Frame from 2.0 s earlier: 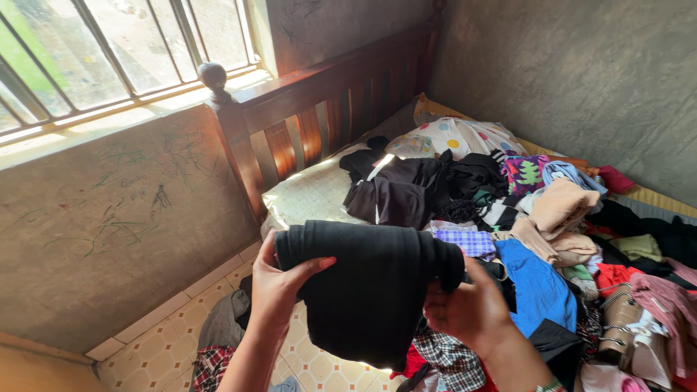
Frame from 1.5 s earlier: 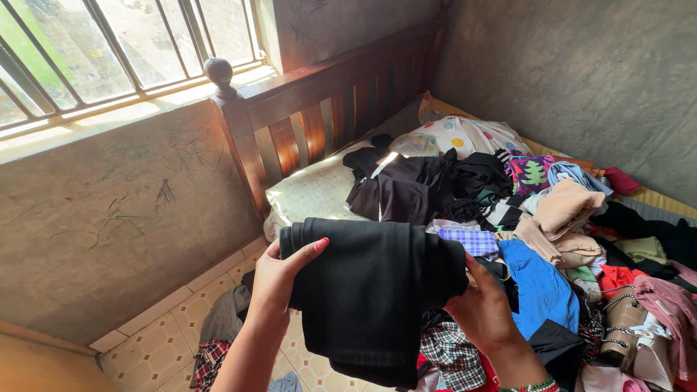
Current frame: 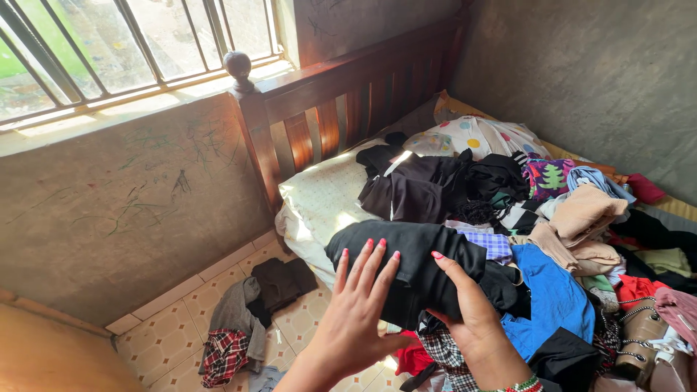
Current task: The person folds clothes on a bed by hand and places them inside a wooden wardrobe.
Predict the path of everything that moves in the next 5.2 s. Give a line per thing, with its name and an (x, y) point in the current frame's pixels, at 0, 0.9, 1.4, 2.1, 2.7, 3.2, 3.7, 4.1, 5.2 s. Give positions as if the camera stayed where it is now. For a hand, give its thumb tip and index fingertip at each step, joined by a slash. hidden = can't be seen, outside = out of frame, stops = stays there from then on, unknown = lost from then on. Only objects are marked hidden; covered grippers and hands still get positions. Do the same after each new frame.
black folded trousers: (405, 267) (385, 287) (379, 318) (361, 326) (385, 296) (383, 310) (388, 295) (381, 301) (379, 301)
left hand: (415, 336)/(394, 253) (377, 295)/(359, 256) (385, 329)/(370, 288) (329, 240)/(327, 249) (346, 257)/(345, 245) (345, 269)/(366, 264) (300, 298)/(332, 281) (315, 284)/(334, 276) (327, 305)/(318, 236)
right hand: (439, 259)/(432, 255) (419, 284)/(447, 234) (407, 335)/(388, 285) (413, 356)/(399, 306) (435, 327)/(428, 282) (434, 333)/(423, 283) (449, 290)/(439, 262) (434, 300)/(420, 265) (432, 315)/(423, 279)

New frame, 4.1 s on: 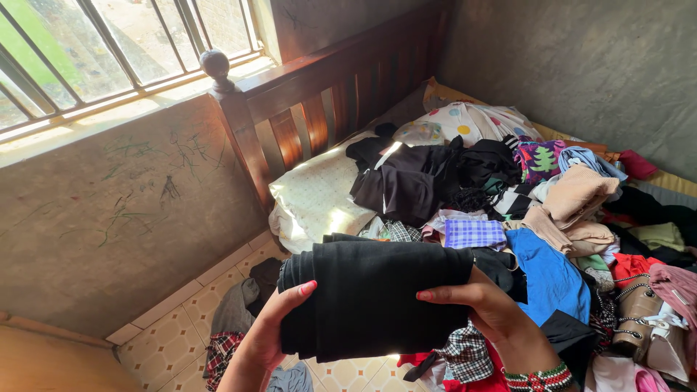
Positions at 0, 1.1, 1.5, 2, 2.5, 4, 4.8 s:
black folded trousers: (376, 298) (373, 299) (374, 299) (364, 319) (324, 325) (314, 310) (272, 362)
left hand: (308, 284)/(329, 276) (319, 305)/(310, 236) (319, 284)/(325, 249) (304, 284)/(317, 293) (258, 299)/(279, 295) (252, 294)/(270, 297) outside/(214, 379)
right hand: (428, 295)/(414, 261) (425, 311)/(416, 275) (426, 292)/(409, 265) (404, 262)/(389, 282) (365, 279)/(365, 280) (337, 276)/(345, 267) (284, 313)/(292, 309)

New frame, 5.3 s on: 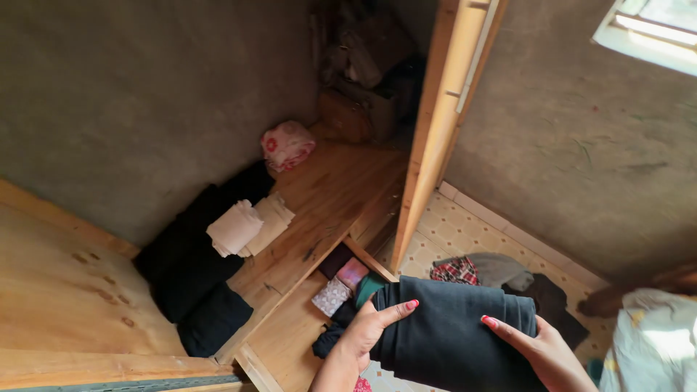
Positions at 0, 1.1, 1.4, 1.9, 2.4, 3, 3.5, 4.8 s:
black folded trousers: (457, 335) (251, 239) (235, 240) (222, 237) (212, 224) (207, 215) (220, 223) (285, 225)
left hand: (413, 304)/(412, 294) (264, 280)/(265, 285) (245, 286)/(247, 297) (233, 277)/(231, 290) (247, 252)/(228, 249) (251, 258)/(235, 251) (257, 262)/(240, 255) (392, 299)/(391, 302)
right hand: (492, 322)/(493, 316) (301, 234)/(307, 235) (271, 237)/(281, 243) (264, 239)/(276, 244) (266, 241)/(277, 242) (256, 255)/(245, 237) (264, 254)/(249, 234) (401, 305)/(403, 296)

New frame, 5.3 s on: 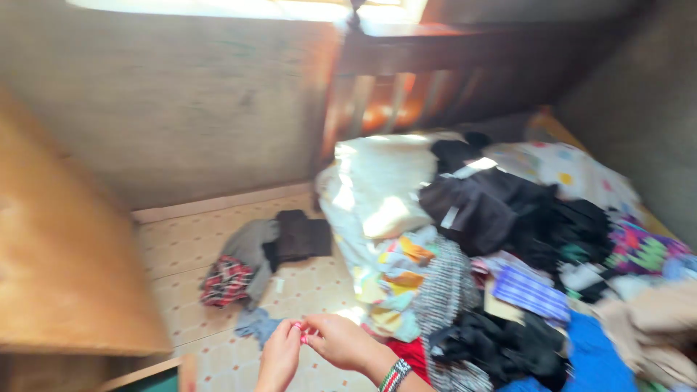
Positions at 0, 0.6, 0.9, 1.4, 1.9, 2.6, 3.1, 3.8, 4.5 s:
blue top: (588, 357) (588, 357) (588, 357) (588, 357) (588, 357) (597, 354) (648, 316) (524, 326) (498, 329)
left hand: (294, 326)/(300, 326) (354, 316)/(362, 333) (373, 305)/(379, 317) (418, 341)/(418, 343) (483, 319)/(485, 323) (533, 319)/(524, 316) (628, 325)/(614, 312) (466, 261)/(469, 271) (483, 269)/(485, 282)
right hand: (303, 339)/(303, 332) (383, 340)/(380, 342) (390, 330)/(388, 329) (447, 383)/(439, 376) outside (624, 352)/(617, 354) outside/(672, 304) (595, 339)/(579, 318) (510, 367)/(510, 376)

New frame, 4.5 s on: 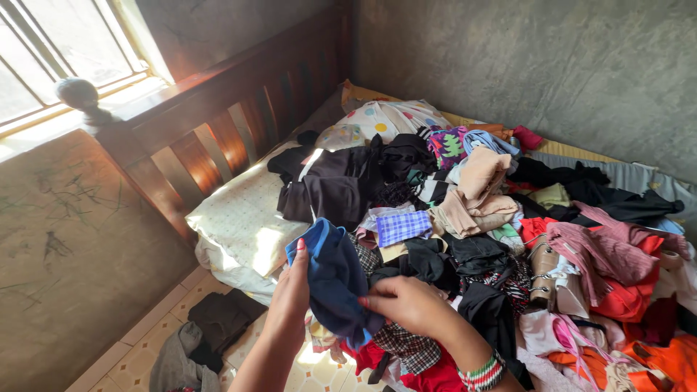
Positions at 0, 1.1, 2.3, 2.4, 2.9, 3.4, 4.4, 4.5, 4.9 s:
blue top: (332, 281) (315, 304) (337, 305) (340, 307) (357, 289) (331, 291) (363, 287) (360, 284) (357, 275)
left hand: (298, 246)/(319, 251) (277, 247)/(273, 253) (338, 272)/(344, 261) (333, 268)/(336, 257) (317, 254)/(321, 252) (358, 247)/(359, 246) (371, 252)/(366, 227) (365, 240)/(358, 221) (367, 241)/(349, 206)
right hand: (363, 300)/(374, 304) (405, 243)/(401, 233) (362, 274)/(358, 253) (361, 280)/(355, 264) (387, 258)/(377, 238) (414, 232)/(405, 221) (394, 217)/(377, 175) (411, 209)/(396, 182) (378, 239)/(363, 235)

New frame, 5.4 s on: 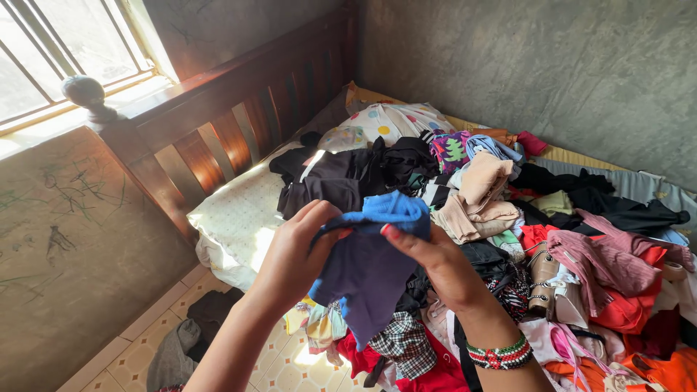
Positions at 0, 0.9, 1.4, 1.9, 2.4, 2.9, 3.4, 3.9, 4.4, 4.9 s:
blue top: (368, 264) (375, 255) (374, 248) (357, 267) (343, 271) (362, 305) (345, 289) (352, 286) (359, 276) (358, 287)
left hand: (343, 233)/(338, 223) (369, 236)/(363, 214) (368, 233)/(370, 198) (320, 210)/(343, 200) (300, 221)/(286, 192) (359, 271)/(354, 232) (330, 232)/(324, 216) (329, 234)/(336, 235) (358, 265)/(318, 210) (349, 260)/(340, 245)
right hand: (394, 231)/(378, 220) (388, 213)/(376, 193) (408, 197)/(386, 167) (365, 281)/(355, 258) (362, 275)/(352, 259) (359, 272)/(357, 242) (361, 255)/(356, 244) (348, 288)/(368, 214) (369, 281)/(369, 233) (381, 254)/(379, 234)

